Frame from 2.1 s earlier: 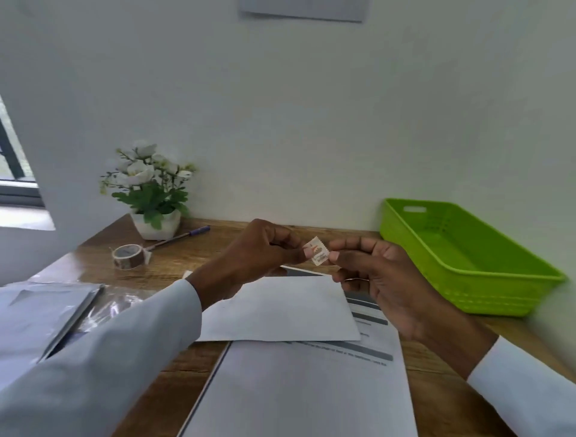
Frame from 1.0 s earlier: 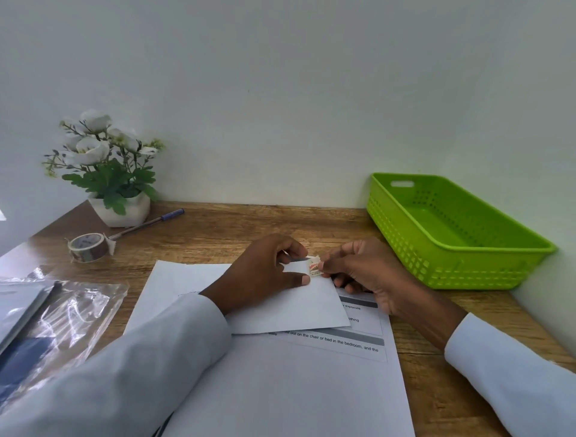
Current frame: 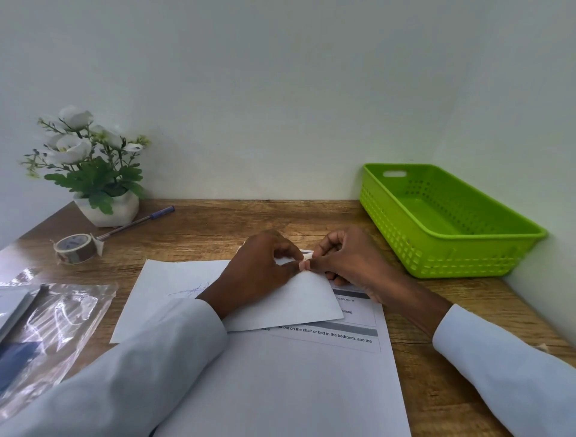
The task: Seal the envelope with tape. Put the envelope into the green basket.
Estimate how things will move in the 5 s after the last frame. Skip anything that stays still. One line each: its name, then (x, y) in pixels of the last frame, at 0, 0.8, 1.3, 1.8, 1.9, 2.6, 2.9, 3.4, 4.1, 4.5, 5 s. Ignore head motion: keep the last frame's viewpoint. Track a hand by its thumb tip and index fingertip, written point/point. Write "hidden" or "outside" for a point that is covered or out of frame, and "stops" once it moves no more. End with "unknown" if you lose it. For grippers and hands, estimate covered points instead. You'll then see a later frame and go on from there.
small postage stamp: (306, 261) (307, 260) (307, 264) (308, 263) (308, 262) (317, 40) (356, 29) (399, 100) (389, 176) stops
white envelope with handwriting: (241, 308) (241, 308) (241, 308) (241, 308) (241, 309) (288, 130) (444, 103) (445, 158) (427, 207) stops
left hand: (305, 262)/(304, 258) (305, 268)/(305, 249) (305, 268)/(306, 248) (294, 259)/(300, 244) (296, 257)/(297, 245) (296, 47)/(295, 58) (353, 84)/(350, 88) (400, 139)/(396, 145) (394, 190)/(376, 173) (386, 189)/(366, 191) (260, 306)/(242, 262)
right hand: (298, 265)/(316, 262) (307, 265)/(323, 261) (302, 252)/(323, 256) (299, 253)/(321, 256) (310, 237)/(325, 254) (312, 185)/(304, 182) (442, 95)/(444, 92) (462, 143)/(459, 146) (465, 185)/(459, 181) (406, 153)/(413, 155) (338, 284)/(369, 278)

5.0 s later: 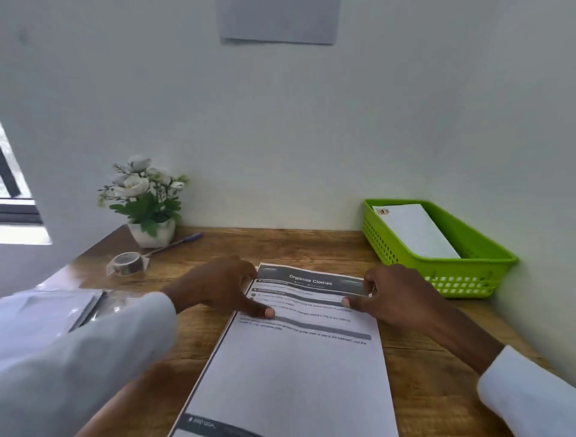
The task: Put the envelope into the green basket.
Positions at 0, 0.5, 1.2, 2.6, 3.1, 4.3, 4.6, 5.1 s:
printed "Organize Clothes" sheet: (295, 342) (294, 334) (289, 320) (279, 282) (286, 286) (300, 282) (301, 281) (307, 307)
left hand: (274, 312)/(260, 278) (260, 307)/(243, 266) (251, 298)/(235, 277) (237, 264)/(242, 248) (206, 227)/(241, 242) (251, 280)/(257, 274) (251, 266)/(259, 270) (251, 278)/(258, 272)
right hand: (339, 298)/(366, 294) (318, 289)/(338, 279) (305, 281)/(314, 276) (324, 268)/(316, 250) (333, 257)/(330, 255) (348, 223)/(331, 233) (333, 247)/(336, 234) (314, 253)/(308, 258)

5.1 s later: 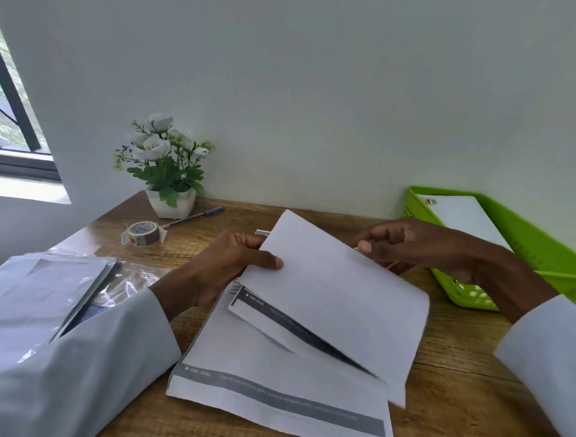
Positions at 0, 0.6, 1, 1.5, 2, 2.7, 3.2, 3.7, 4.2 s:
printed "Organize Clothes" sheet: (335, 302) (346, 302) (342, 302) (340, 299) (338, 302) (328, 302) (315, 285) (306, 270) (296, 256)
left hand: (278, 266)/(286, 260) (280, 252)/(274, 229) (277, 246)/(273, 228) (278, 246)/(281, 244) (276, 252)/(283, 249) (275, 251)/(283, 249) (263, 234)/(268, 232) (253, 227)/(258, 219) (240, 218)/(245, 210)
right hand: (358, 246)/(346, 250) (343, 245)/(339, 230) (335, 240)/(345, 210) (330, 241)/(345, 215) (344, 219)/(332, 228) (352, 232)/(347, 236) (343, 246)/(341, 253) (339, 255)/(336, 260) (340, 269)/(338, 266)

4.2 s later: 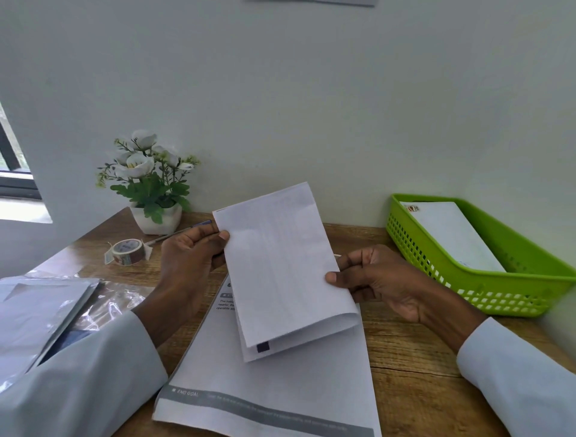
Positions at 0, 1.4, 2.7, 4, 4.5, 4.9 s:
printed "Organize Clothes" sheet: (284, 268) (310, 266) (313, 261) (322, 325) (324, 313) (321, 313)
left hand: (226, 232)/(231, 225) (257, 259)/(261, 246) (237, 243)/(249, 247) (275, 255)/(271, 242) (267, 258)/(266, 243) (266, 257)/(268, 250)
right hand: (328, 279)/(326, 276) (351, 250)/(342, 239) (364, 249)/(358, 244) (294, 274)/(283, 269) (303, 262)/(295, 266) (301, 263)/(295, 255)

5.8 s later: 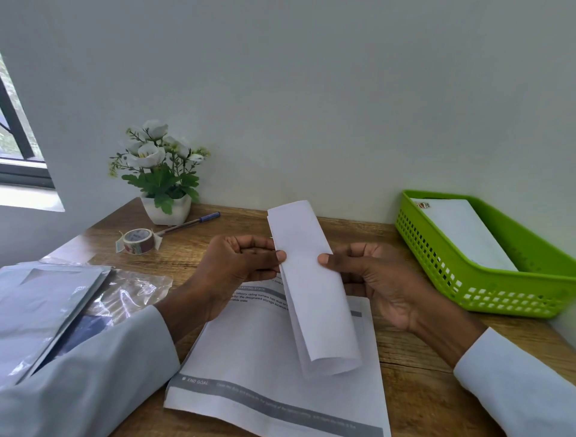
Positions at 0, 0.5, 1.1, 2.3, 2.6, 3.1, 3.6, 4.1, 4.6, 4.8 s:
printed "Organize Clothes" sheet: (313, 287) (307, 264) (294, 251) (307, 272) (315, 291) (298, 252) (278, 258) (285, 246) (315, 277) (270, 273)
left hand: (283, 258)/(281, 250) (272, 243)/(268, 237) (259, 231)/(257, 227) (308, 299)/(313, 285) (309, 316)/(317, 302) (300, 283)/(302, 265) (274, 231)/(290, 236) (246, 225)/(246, 214) (272, 257)/(254, 239) (267, 225)/(259, 236)
right hand: (320, 261)/(320, 260) (323, 276)/(324, 274) (333, 284)/(331, 274) (327, 240)/(332, 241) (354, 228)/(357, 227) (310, 268)/(313, 263) (291, 303)/(294, 297) (341, 270)/(346, 272) (361, 259)/(370, 256) (365, 230)/(372, 233)

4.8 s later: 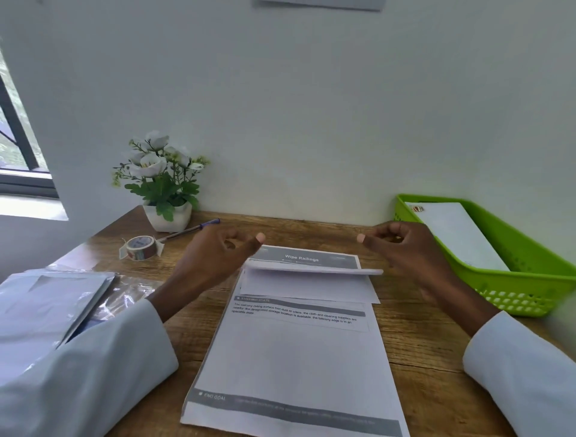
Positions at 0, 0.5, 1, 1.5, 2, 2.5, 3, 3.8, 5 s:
plain white envelope: (38, 318) (38, 318) (38, 318) (76, 381) (76, 368) (105, 324) (206, 267) (225, 267) (279, 249)
left hand: (265, 230)/(257, 241) (198, 237)/(191, 242) (24, 287)/(8, 292) (60, 321)/(11, 284) (6, 298)/outside (82, 235)/(94, 196) (249, 211)/(264, 188) (280, 215)/(290, 211) (274, 304)/(269, 204)
right hand: (359, 234)/(366, 237) (186, 235)/(191, 236) (62, 282)/(68, 281) (57, 312)/(77, 276) (51, 293)/(68, 256) (124, 228)/(134, 214) (281, 229)/(293, 205) (306, 240)/(315, 236) (335, 232)/(313, 221)

